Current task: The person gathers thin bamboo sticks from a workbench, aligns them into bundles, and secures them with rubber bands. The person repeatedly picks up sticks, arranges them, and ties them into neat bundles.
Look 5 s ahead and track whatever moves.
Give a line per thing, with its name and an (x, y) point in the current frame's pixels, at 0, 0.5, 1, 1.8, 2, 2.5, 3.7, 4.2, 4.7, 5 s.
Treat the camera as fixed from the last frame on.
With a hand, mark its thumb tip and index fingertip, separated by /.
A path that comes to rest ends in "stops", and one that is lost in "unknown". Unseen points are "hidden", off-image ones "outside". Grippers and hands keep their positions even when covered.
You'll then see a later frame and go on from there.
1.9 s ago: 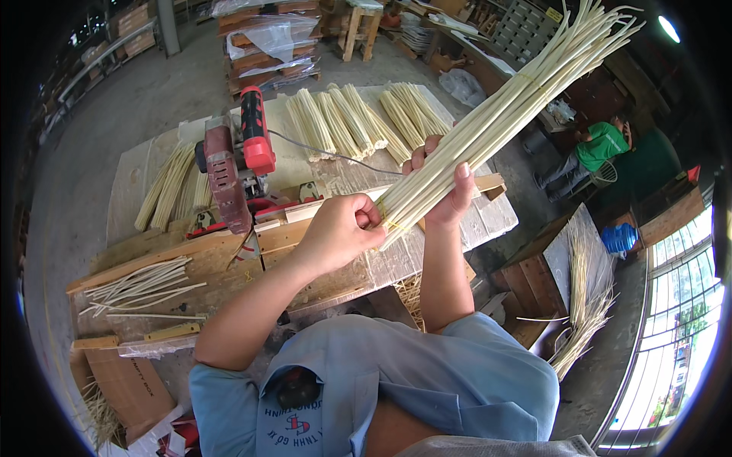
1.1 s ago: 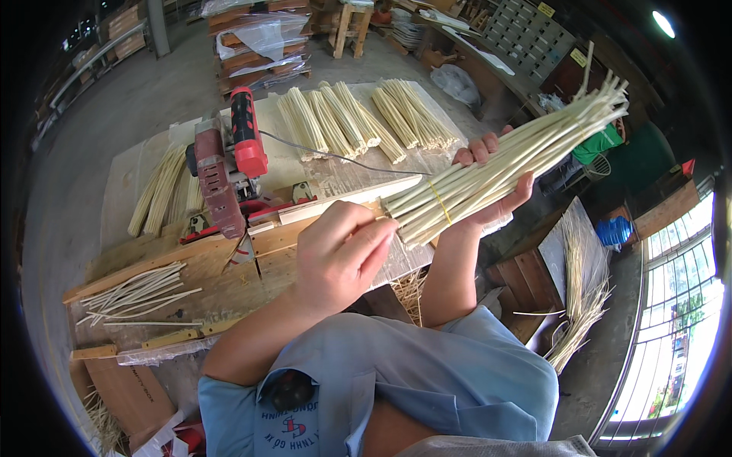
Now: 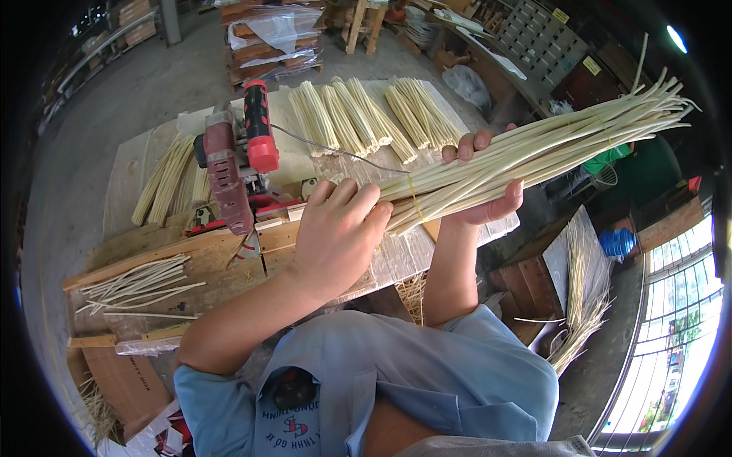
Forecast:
bundle of long bamboo sticks: (524, 157) (524, 149) (509, 143) (520, 146) (522, 147) (504, 156) (453, 140) (471, 164) (466, 166) (469, 176)
left hand: (377, 221)/(379, 212) (382, 222)/(381, 213) (376, 227)/(370, 218) (385, 239)/(375, 235) (379, 244)/(367, 238) (494, 264)/(478, 102) (383, 249)/(370, 194) (343, 268)/(335, 258) stops
right hand: (522, 190)/(512, 128) (521, 179)/(510, 125) (513, 163)/(501, 121) (503, 171)/(497, 127) (499, 181)/(495, 129) (382, 262)/(385, 194) (341, 253)/(349, 225) (349, 255)/(354, 224) (354, 252)/(357, 224) (356, 254)/(359, 226)

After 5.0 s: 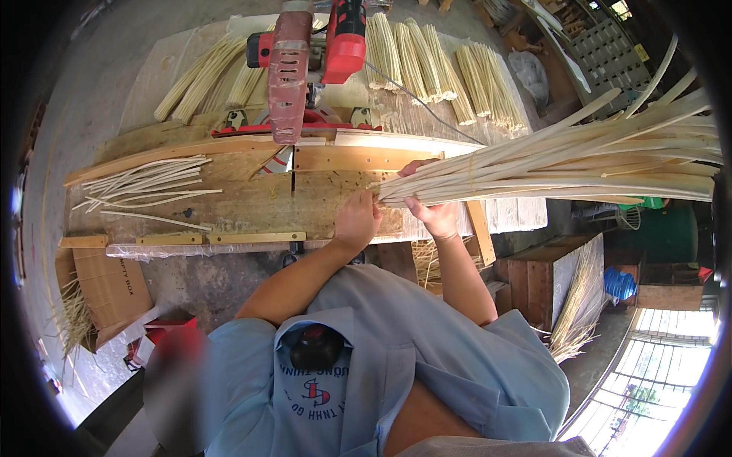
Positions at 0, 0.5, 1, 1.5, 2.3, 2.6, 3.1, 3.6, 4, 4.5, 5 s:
bundle of long bamboo sticks: (538, 163) (538, 155) (539, 142) (541, 138) (547, 158) (538, 154) (531, 109) (535, 148) (545, 149) (552, 126) (549, 115)
left hand: (374, 208)/(371, 202) (375, 206)/(375, 187) (392, 207)/(395, 179) (395, 211)/(398, 178) (406, 218)/(411, 188) (395, 221)/(398, 196) (435, 214)/(440, 183) (438, 180)/(465, 179) (448, 185)/(461, 185) (449, 153)/(438, 93) (534, 214)/(527, 93)
right hand: (404, 200)/(415, 172) (399, 205)/(405, 174) (400, 202)/(424, 164) (403, 191)/(410, 179) (416, 208)/(425, 166) (398, 216)/(409, 172) (494, 159)/(483, 115) (573, 134)/(551, 114) (584, 141)/(565, 119) (489, 163)/(473, 130) (392, 208)/(396, 177)

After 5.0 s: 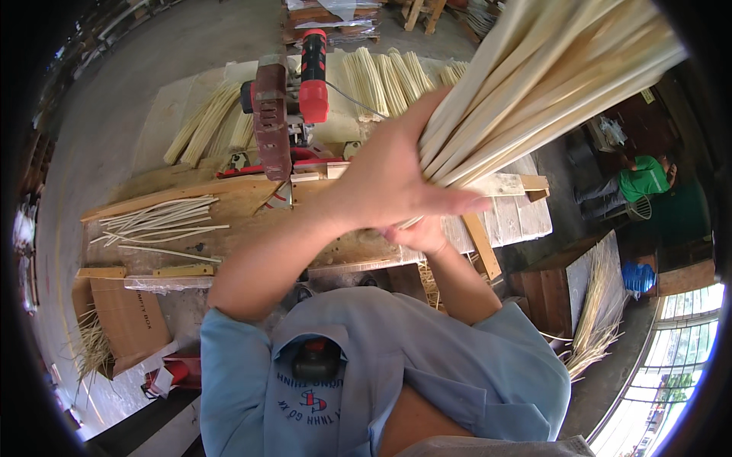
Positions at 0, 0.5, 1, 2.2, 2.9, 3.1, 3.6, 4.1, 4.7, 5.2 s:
bundle of long bamboo sticks: (498, 114) (496, 150) (468, 110) (206, 206) (292, 191) (283, 186) (261, 200) (255, 204) (267, 205) (271, 197)
left hand: (482, 210)/(463, 99) (437, 236)/(434, 163) (420, 225)/(411, 154) (273, 220)/(257, 197) (278, 191)/(284, 185) (280, 185)/(284, 181) (289, 193)/(303, 197) (274, 203)/(282, 203) (275, 205)/(285, 205) (267, 204)/(283, 209)
right hand: (373, 229)/(374, 200) (366, 237)/(365, 214) (358, 235)/(356, 204) (385, 219)/(375, 183) (381, 193)/(392, 169) (379, 196)/(391, 166) (387, 199)/(395, 168) stops

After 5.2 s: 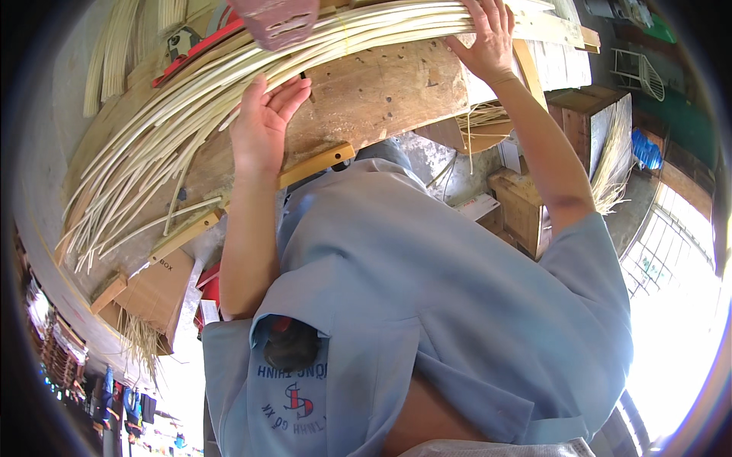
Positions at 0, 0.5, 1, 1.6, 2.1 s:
bundle of long bamboo sticks: (257, 66) (265, 68) (264, 68) (155, 189) outside
left hand: (255, 80)/(282, 75) (254, 80)/(278, 77) (262, 84)/(280, 76) (185, 226)/(165, 182) (110, 277)/(105, 253)
right hand: (448, 35)/outside (447, 31)/outside (447, 32)/outside (439, 102)/(450, 64) (322, 183)/(294, 134)

